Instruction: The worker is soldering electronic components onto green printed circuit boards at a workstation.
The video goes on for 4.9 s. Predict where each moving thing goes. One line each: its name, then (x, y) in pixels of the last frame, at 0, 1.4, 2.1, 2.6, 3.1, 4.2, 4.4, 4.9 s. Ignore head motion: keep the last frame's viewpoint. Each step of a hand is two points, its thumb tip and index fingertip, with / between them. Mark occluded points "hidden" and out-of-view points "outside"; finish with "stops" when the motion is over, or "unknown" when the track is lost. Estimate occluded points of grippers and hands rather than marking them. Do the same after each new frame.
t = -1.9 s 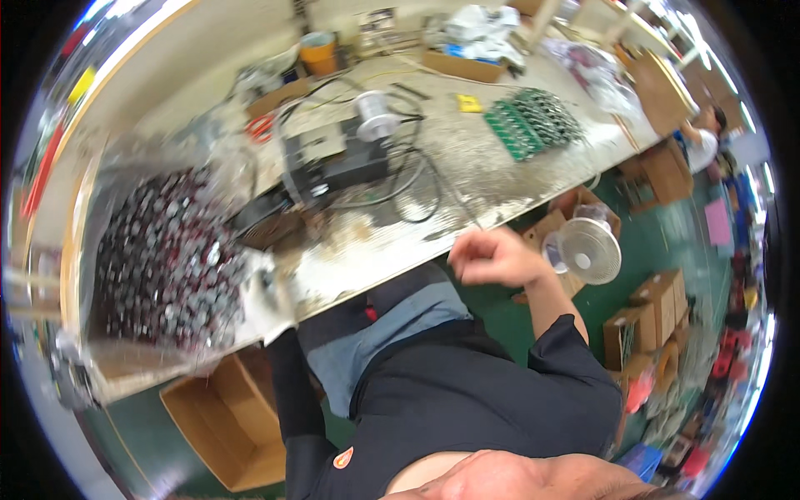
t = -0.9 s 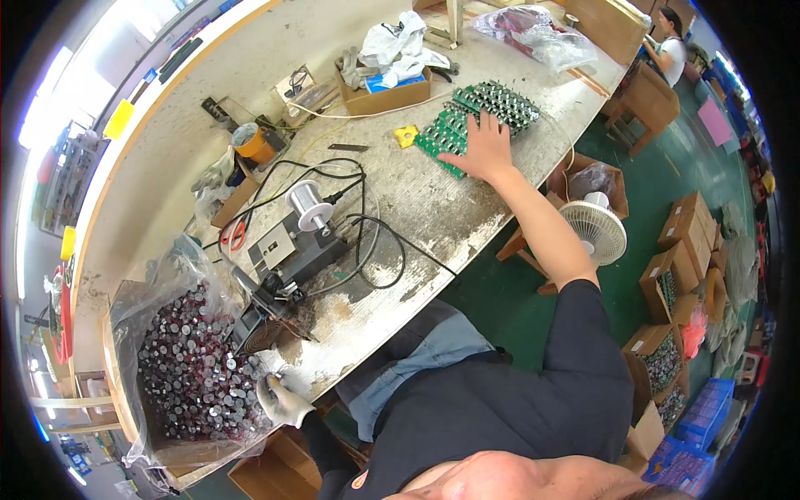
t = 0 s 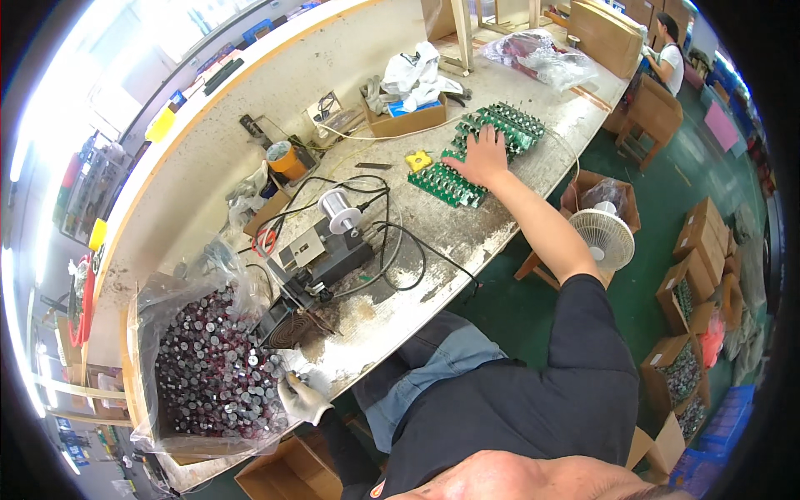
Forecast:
green circuit board strip: hidden hidden hidden hidden (466, 202) (409, 293) (408, 299) (407, 305)
stack of green circuit boards: (448, 182) (434, 232) stops
small bunch of green circuit boards: (471, 132) (474, 139) (453, 148) (448, 178) (444, 190) stops
small round silver motor with wires: hidden hidden hidden (303, 378) (304, 377) hidden hidden (325, 382)
left hand: (287, 375)/(281, 373) (284, 374)/(278, 373) (291, 376)/(287, 373) (293, 377)/(290, 373) (291, 375)/(287, 370) (315, 372)/(312, 369) (316, 370)/(313, 367) (327, 371)/(325, 367)
right hand: (446, 161)/(474, 132) (433, 167)/(460, 151) (435, 155)/(467, 134) (449, 187)/(471, 169) (450, 180)/(455, 175) (414, 277)/(413, 276) (403, 285)/(401, 283) (399, 297)/(391, 275)

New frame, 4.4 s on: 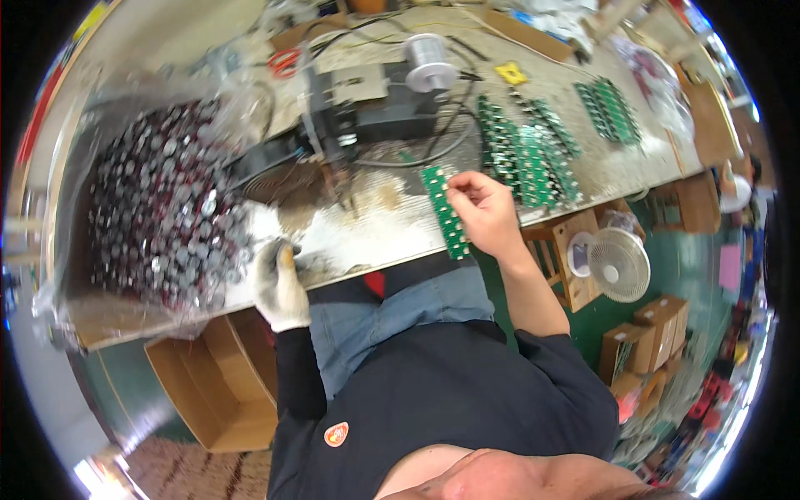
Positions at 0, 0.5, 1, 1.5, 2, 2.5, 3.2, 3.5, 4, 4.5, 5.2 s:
green circuit board strip: (445, 212) (434, 216) (421, 232) (401, 244) (393, 255) stops
left hand: (286, 250)/(283, 243) (302, 258)/(299, 250) (335, 253)/(328, 241) (359, 248)/(357, 244) (357, 239)/(362, 237) (356, 235)/(361, 237) stops
right hand: (448, 194)/(445, 189) (430, 202)/(433, 174) (417, 221)/(413, 190) (403, 235)/(396, 198) (395, 249)/(386, 209) stops

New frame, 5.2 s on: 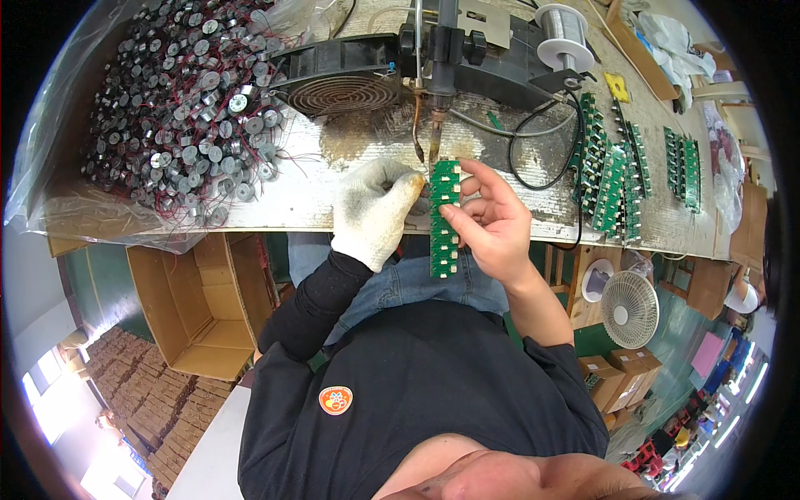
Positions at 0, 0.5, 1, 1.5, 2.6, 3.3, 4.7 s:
green circuit board strip: (444, 217) (444, 220) (445, 223) (445, 222) (453, 215) (463, 183) (452, 194)
small round silver motor with wires: hidden hidden hidden hidden (387, 184) (382, 157) (382, 157)
left hand: (415, 180)/(417, 182) (414, 180)/(415, 185) (415, 183)/(417, 188) (416, 183)/(419, 187) (408, 182)/(405, 167) (301, 163)/(298, 152) (386, 194)/(382, 186)
right hand: (447, 214)/(458, 163) (447, 216)/(458, 166) (446, 219)/(457, 169) (447, 220)/(458, 168) (457, 205)/(469, 159) (472, 173)/(487, 136) (457, 198)/(461, 179)

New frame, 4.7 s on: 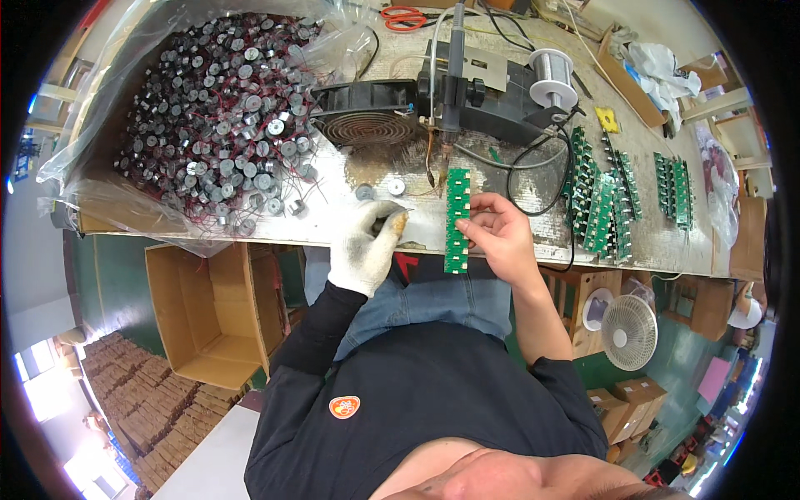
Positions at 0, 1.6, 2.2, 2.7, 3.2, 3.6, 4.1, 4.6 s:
green circuit board strip: (458, 220) hidden (447, 226) stops
small round silver motor with wires: (364, 192) (399, 210) stops
left hand: (400, 217)/(397, 211) (424, 206)/(420, 211) (420, 205)/(417, 206) (423, 204)/(420, 208) stops

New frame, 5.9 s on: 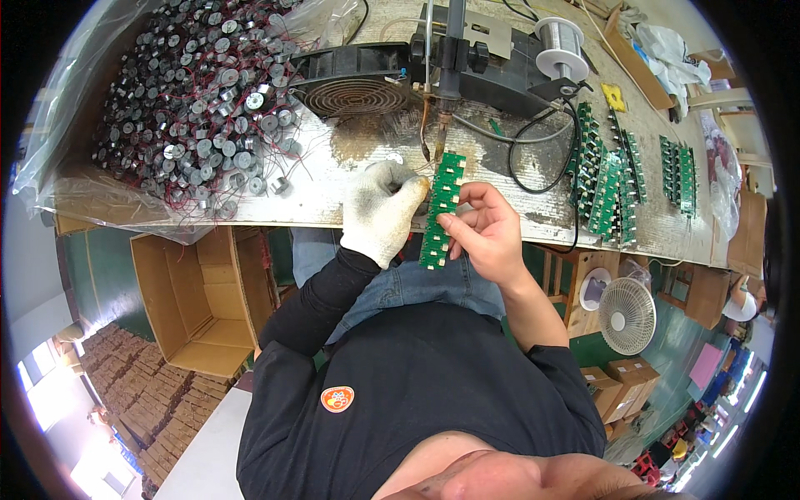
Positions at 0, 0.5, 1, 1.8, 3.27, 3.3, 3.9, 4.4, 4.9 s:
green circuit board strip: (442, 210) (458, 198) (481, 153) stops
left hand: (418, 182)/(416, 188) (393, 187)/(389, 167) (385, 175)/(392, 143) (325, 207)/(319, 199) (336, 215)/(325, 203) stops
right hand: (445, 219)/(454, 198) (461, 201)/(466, 184) (485, 150)/(492, 143) (594, 174)/(601, 190) outside outside outside outside outside

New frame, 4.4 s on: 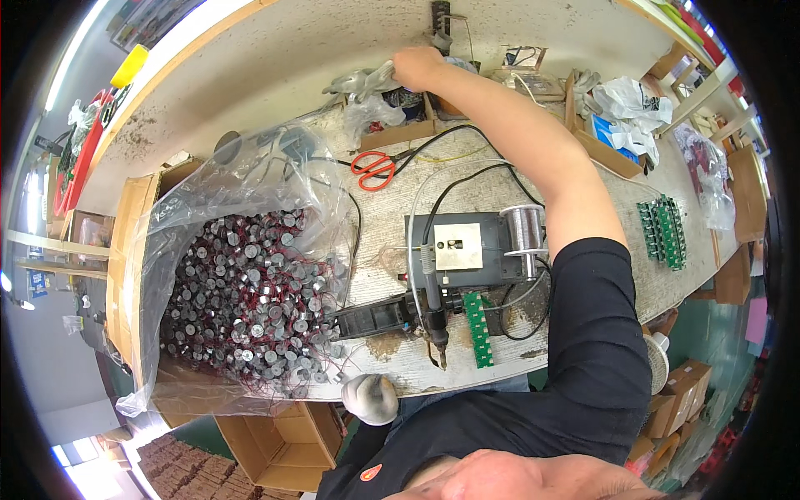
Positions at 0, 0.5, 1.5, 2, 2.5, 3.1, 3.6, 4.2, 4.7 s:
small soldering iron tip: hidden hidden (550, 330) (487, 430) (483, 432) (428, 414) (428, 411) (453, 403) hidden
left hand: (381, 379)/(374, 378) (381, 379)/(374, 377) (369, 384)/(355, 379) (477, 444)/(474, 424) (472, 439)/(471, 427) (413, 421)/(417, 417) (412, 416)/(416, 412) (436, 406)/(440, 402) (409, 387)/(411, 384)
right hand: (405, 76)/(405, 73) (408, 81)/(406, 79) (566, 332)/(565, 322) (497, 431)/(500, 433) (495, 434)/(496, 438) outside outside (464, 420)/(466, 404) (500, 342)/(510, 339)

